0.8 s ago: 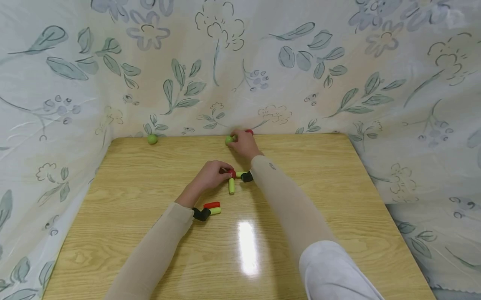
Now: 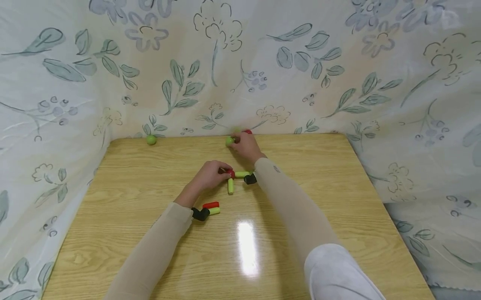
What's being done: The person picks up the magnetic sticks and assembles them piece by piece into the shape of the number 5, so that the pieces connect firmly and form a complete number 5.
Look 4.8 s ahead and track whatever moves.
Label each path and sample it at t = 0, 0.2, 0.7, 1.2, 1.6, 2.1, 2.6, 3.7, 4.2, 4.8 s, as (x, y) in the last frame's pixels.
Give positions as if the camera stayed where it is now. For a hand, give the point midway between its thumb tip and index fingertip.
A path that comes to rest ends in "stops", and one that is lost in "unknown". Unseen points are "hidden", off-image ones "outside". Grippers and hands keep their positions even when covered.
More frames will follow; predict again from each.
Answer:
green magnetic ball: (229, 142) (230, 142) (232, 142) (232, 146) (235, 152) (238, 159) (238, 165) (234, 193) stops
right hand: (230, 140) (231, 140) (233, 141) (233, 145) (236, 153) (239, 158) (239, 165) (235, 194) stops

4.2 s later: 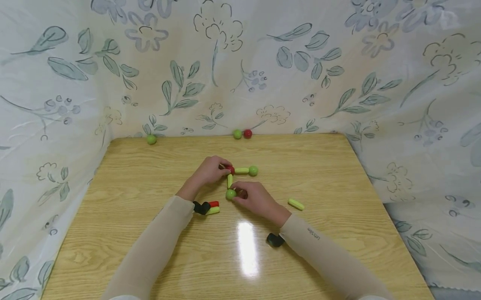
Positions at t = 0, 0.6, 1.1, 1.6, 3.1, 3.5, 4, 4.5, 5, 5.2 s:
yellow magnetic stick: (296, 204) (296, 204) (296, 204) (296, 204) (296, 204) (293, 203) (296, 204) (292, 202) (286, 197) (284, 195)
left hand: (232, 169) (232, 170) (232, 170) (229, 167) (231, 194) stops
right hand: (232, 195) (232, 195) (232, 195) (233, 194) (291, 185) (294, 199) (296, 206) (293, 204) (287, 199) (285, 198)

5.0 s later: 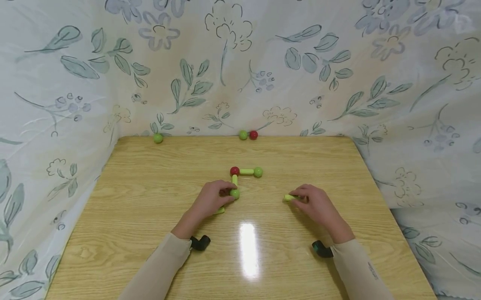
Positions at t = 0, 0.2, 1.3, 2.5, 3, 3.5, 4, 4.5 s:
yellow magnetic stick: (292, 198) (289, 197) (269, 190) (253, 191) (251, 191) stops
right hand: (293, 200) (290, 199) (269, 191) (254, 193) (251, 193) stops

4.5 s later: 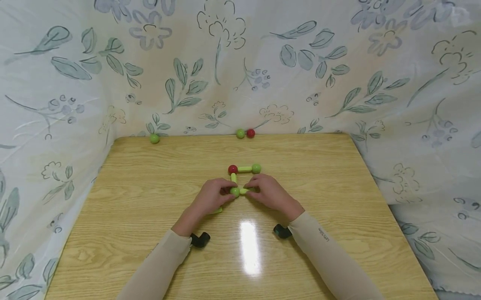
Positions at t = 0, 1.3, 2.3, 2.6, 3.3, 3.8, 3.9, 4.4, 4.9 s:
right hand: (247, 193) (245, 192) (256, 160) (257, 152) (256, 138) (253, 135) stops

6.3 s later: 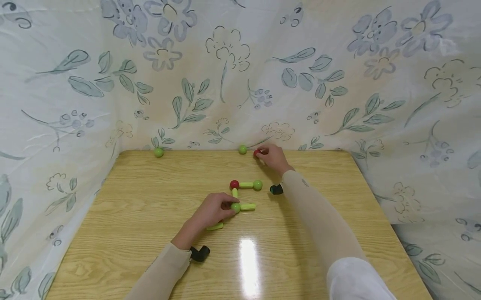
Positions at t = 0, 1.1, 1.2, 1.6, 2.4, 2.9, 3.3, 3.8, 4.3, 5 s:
green magnetic ball: (236, 208) (234, 201) (234, 201) (234, 198) stops
yellow magnetic stick: (248, 207) (247, 201) (246, 200) (245, 198) stops
red magnetic ball: (257, 154) (258, 156) (259, 157) (261, 159) (263, 171) (262, 183) (258, 193) stops
red magnetic ball: (234, 185) (233, 180) (232, 179) (232, 177) stops
yellow magnetic stick: (234, 194) (234, 189) (233, 188) (233, 187) stops
yellow magnetic stick: (246, 185) (245, 180) (244, 179) (244, 178) stops
green magnetic ball: (257, 185) (256, 180) (256, 179) (255, 179) (254, 178) stops
left hand: (239, 209) (238, 203) (237, 202) (237, 200) stops
right hand: (258, 153) (259, 156) (260, 156) (263, 159) (265, 170) (263, 183) (258, 192) stops

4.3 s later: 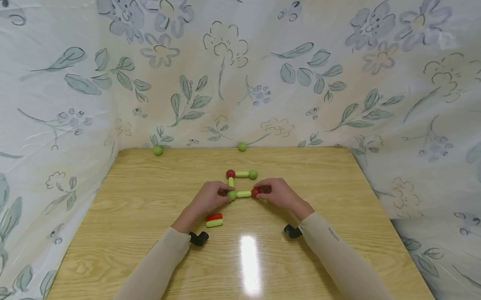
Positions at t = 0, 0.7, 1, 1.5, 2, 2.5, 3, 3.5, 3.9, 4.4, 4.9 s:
red magnetic stick: (214, 217) (214, 217) (214, 217) (214, 217) (214, 217) (214, 217) (217, 218) (216, 219) (216, 218) (217, 214) (227, 210)
left hand: (235, 196) (234, 195) (234, 194) (234, 193) (233, 191) (218, 203) (218, 217) (218, 218) (219, 220) (218, 216) (230, 213)

